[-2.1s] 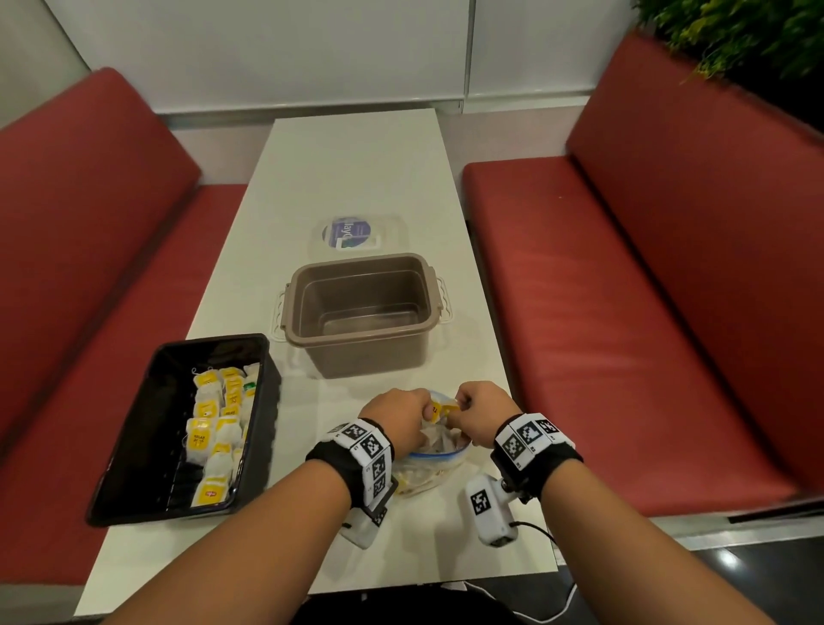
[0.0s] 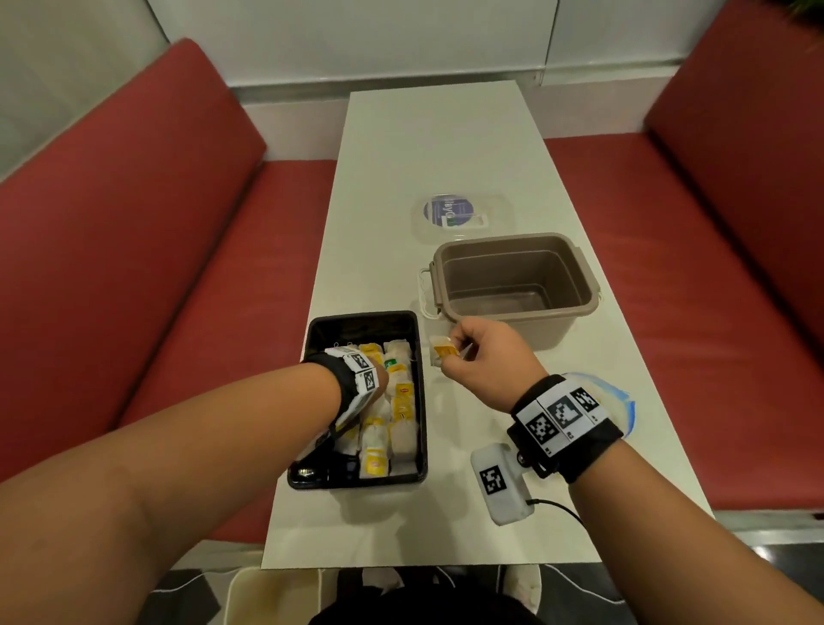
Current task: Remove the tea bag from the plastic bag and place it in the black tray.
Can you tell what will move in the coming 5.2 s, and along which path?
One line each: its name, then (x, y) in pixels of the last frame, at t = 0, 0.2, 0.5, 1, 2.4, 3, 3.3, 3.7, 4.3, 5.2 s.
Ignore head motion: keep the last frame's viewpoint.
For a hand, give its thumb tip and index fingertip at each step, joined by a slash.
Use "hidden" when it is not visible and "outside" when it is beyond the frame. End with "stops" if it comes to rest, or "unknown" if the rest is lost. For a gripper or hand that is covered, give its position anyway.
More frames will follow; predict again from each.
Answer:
clear zip bag with blue seal: (610, 407) (610, 407) (610, 407) hidden (600, 439) (609, 427) (619, 429) (620, 427) (616, 429) (590, 401)
tea bag with yellow tag: (444, 350) (393, 370) (336, 408) (333, 446) hidden hidden hidden hidden hidden hidden
tea bag with yellow tag: hidden hidden hidden hidden (609, 418) (612, 400) (638, 392) (631, 389) (635, 386) (493, 355)
tea bag with yellow tag: hidden hidden hidden hidden hidden hidden hidden (605, 410) (589, 396) hidden
right hand: (441, 356)/(454, 357) (404, 366)/(409, 364) (339, 410)/(339, 405) (346, 437)/(348, 428) (611, 401)/(599, 400) (620, 404)/(610, 408) (630, 397)/(623, 391) (640, 391)/(614, 386) (615, 383)/(635, 386) (489, 364)/(480, 352)

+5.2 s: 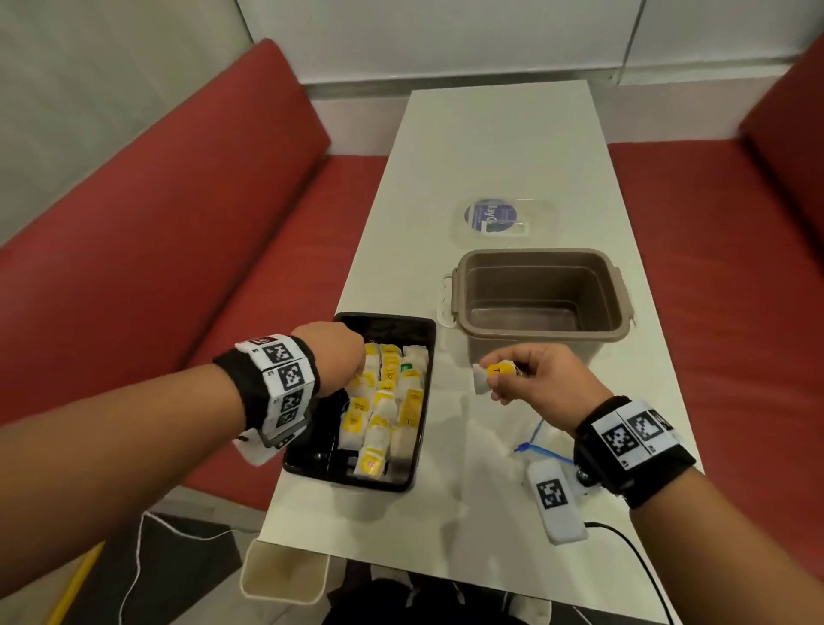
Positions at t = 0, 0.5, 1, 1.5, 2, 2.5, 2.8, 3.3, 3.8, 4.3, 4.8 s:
clear zip bag with blue seal: (547, 447) (547, 447) (547, 447) (547, 447) (547, 447) (547, 447) (547, 447) (547, 447) (641, 479) (644, 474) (619, 472)
tea bag with yellow tag: (493, 374) (486, 372) (484, 387) (421, 367) (345, 452) (348, 455) (340, 462) stops
tea bag with yellow tag: hidden hidden hidden hidden (600, 442) (600, 442) (600, 442) (600, 442) (608, 437) (613, 429) (606, 441)
left hand: (344, 373)/(349, 375) (332, 435)/(343, 432) (358, 419)/(365, 405) (428, 366)/(429, 352) (346, 444)/(355, 435) (354, 452)/(362, 436) (358, 430)/(354, 409) (560, 419)/(556, 425) (599, 461)/(591, 439) (588, 441)/(578, 430) (600, 435)/(594, 433)
right hand: (492, 381)/(484, 368) (496, 376)/(485, 366) (485, 384)/(490, 383) (428, 371)/(445, 343) (415, 389)/(432, 374) (420, 389)/(434, 376) (425, 385)/(439, 377) (621, 424)/(603, 421) (631, 456)/(626, 454) (624, 478)/(639, 465) (627, 452)/(609, 437)

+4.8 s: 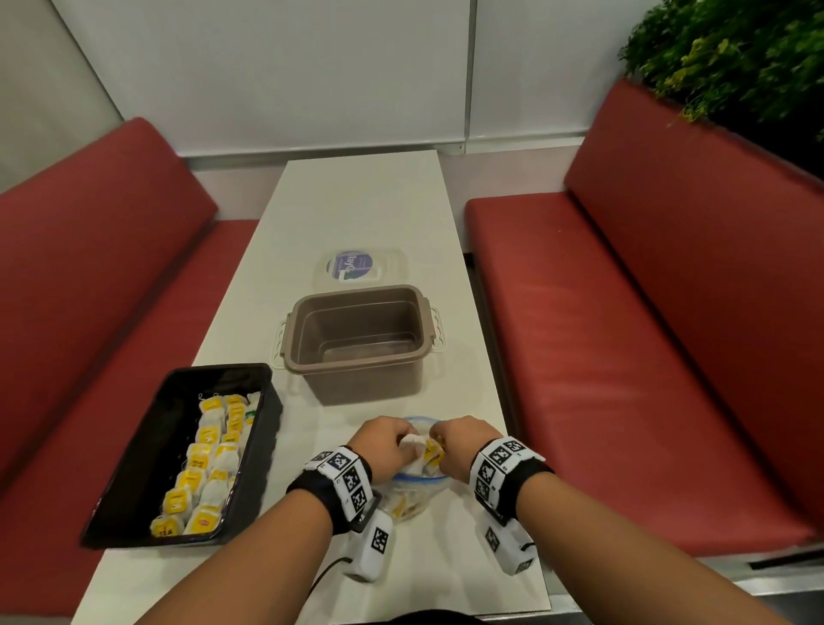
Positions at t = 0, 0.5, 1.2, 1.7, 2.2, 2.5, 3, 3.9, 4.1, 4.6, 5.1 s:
clear zip bag with blue seal: (415, 474) (402, 474) (330, 427) stops
tea bag with yellow tag: (434, 452) (423, 452) (395, 416) (183, 380) (186, 411) (171, 407) (140, 400) hidden hidden hidden hidden
tea bag with yellow tag: (412, 446) (401, 448) (319, 408) (135, 381) (124, 441) (127, 445) (117, 379) (158, 437) (166, 436) (173, 415) hidden
left hand: (421, 447)/(418, 446) (403, 445)/(407, 441) (326, 386)/(330, 385) (133, 364)/(139, 366) (141, 411)/(128, 436) (145, 410)/(131, 436) (118, 371)/(103, 354) (142, 409)/(145, 423) (144, 410)/(145, 426) (135, 393)/(141, 399) (298, 369)/(304, 371)
right hand: (447, 458)/(436, 448) (432, 447)/(429, 450) (394, 410)/(405, 414) (192, 376)/(194, 383) (191, 403)/(200, 411) (191, 405)/(204, 413) (121, 374)/(122, 369) (169, 421)/(153, 446) (172, 423)/(163, 445) (181, 411)/(198, 416) (342, 377)/(337, 391)

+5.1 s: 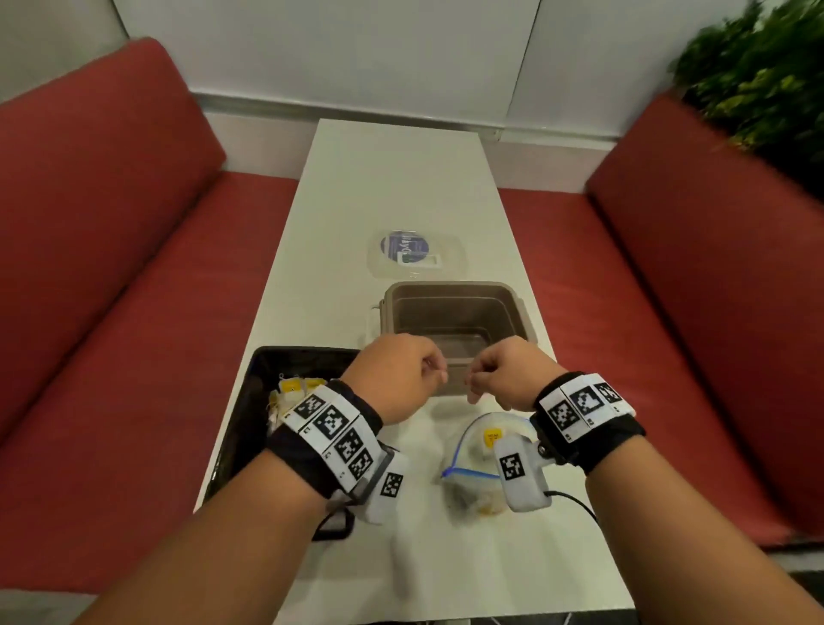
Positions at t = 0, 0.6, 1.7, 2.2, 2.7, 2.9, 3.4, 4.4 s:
clear zip bag with blue seal: (476, 466) (503, 462) (478, 462) stops
tea bag with yellow tag: hidden hidden (478, 396) (263, 362) (195, 383) (201, 391) (222, 393) (250, 474)
tea bag with yellow tag: (492, 438) (515, 444) (507, 424) (312, 393) (243, 448) hidden hidden hidden
left hand: (442, 370)/(443, 372) (494, 445)/(481, 438) (481, 390)/(482, 392) (255, 352)/(256, 354) (182, 377)/(185, 378) (190, 383)/(191, 385) (213, 380)/(216, 378) (215, 408)/(213, 410)
right hand: (471, 379)/(470, 394) (531, 437)/(531, 441) (503, 421)/(512, 415) (332, 381)/(334, 389) (255, 433)/(266, 439) (253, 421)/(261, 439) (230, 408)/(245, 400) (253, 451)/(255, 466)

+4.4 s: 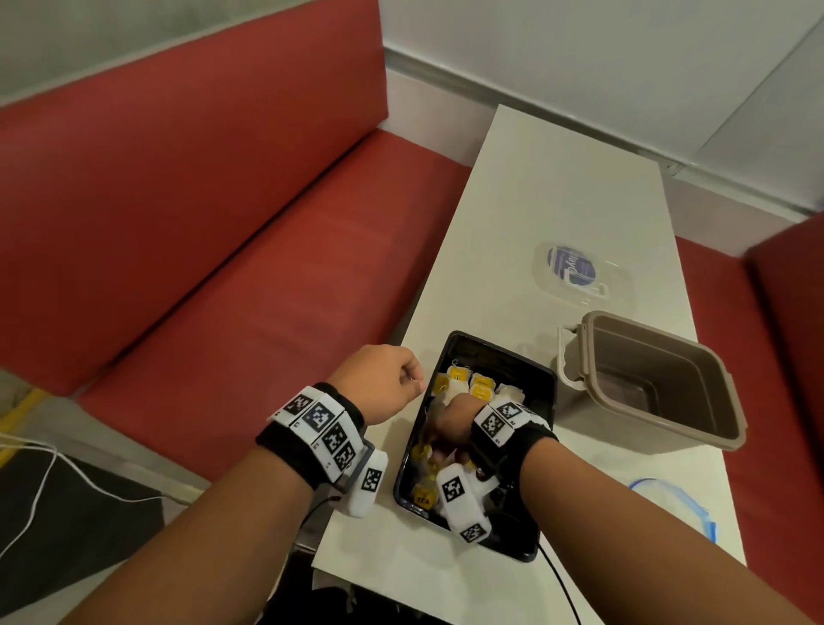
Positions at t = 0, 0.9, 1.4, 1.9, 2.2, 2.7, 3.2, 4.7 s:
clear zip bag with blue seal: (675, 509) (675, 509) (675, 509) (657, 566) (653, 553) (663, 564) (657, 557) (649, 571)
white tea bag with string: hidden hidden hidden hidden hidden hidden (683, 551) (657, 545)
left hand: (424, 381)/(421, 382) (446, 388)/(439, 375) (716, 516)/(710, 511) (684, 587)/(655, 571) (683, 592)/(654, 535) (675, 583)/(672, 564) (691, 578)/(673, 550) (674, 503)/(656, 535)
right hand: (431, 430)/(436, 447) (465, 411)/(468, 427) (695, 516)/(696, 539) (693, 574)/(683, 579) (708, 543)/(695, 538) (692, 580)/(687, 567) (690, 534)/(674, 549) (654, 551)/(656, 535)

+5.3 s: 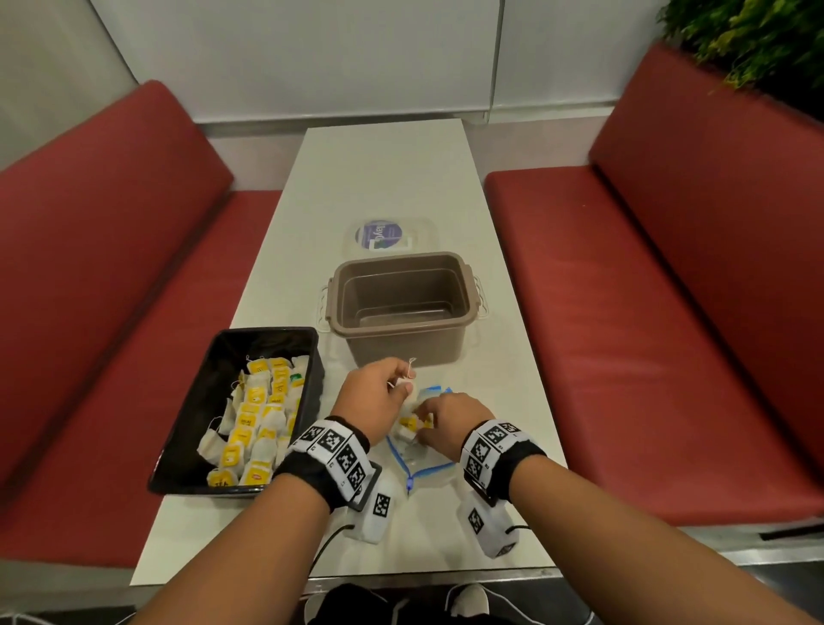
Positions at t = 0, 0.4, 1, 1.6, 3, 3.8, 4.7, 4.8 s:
clear zip bag with blue seal: (420, 451) (404, 439) (379, 436) (370, 428) (304, 456) stops
white tea bag with string: (404, 388) (373, 365) (327, 341) (290, 329) (224, 344) (211, 347) (138, 383) (136, 384)
tea bag with yellow tag: (413, 424) (404, 417) (402, 420) (400, 430) (389, 416) (382, 380) (204, 463) (208, 463)
left hand: (408, 382)/(414, 377) (372, 349)/(380, 345) (327, 325)/(334, 323) (289, 312)/(297, 310) (222, 328)/(227, 323) (209, 333)/(215, 329) (130, 370)/(140, 363) (129, 369)/(136, 365)
right hand: (418, 428)/(418, 417) (411, 418)/(424, 416) (416, 408)/(412, 414) (402, 429)/(406, 434) (397, 402)/(403, 405) (383, 369)/(382, 372) (199, 450)/(215, 453) (200, 451)/(217, 451)

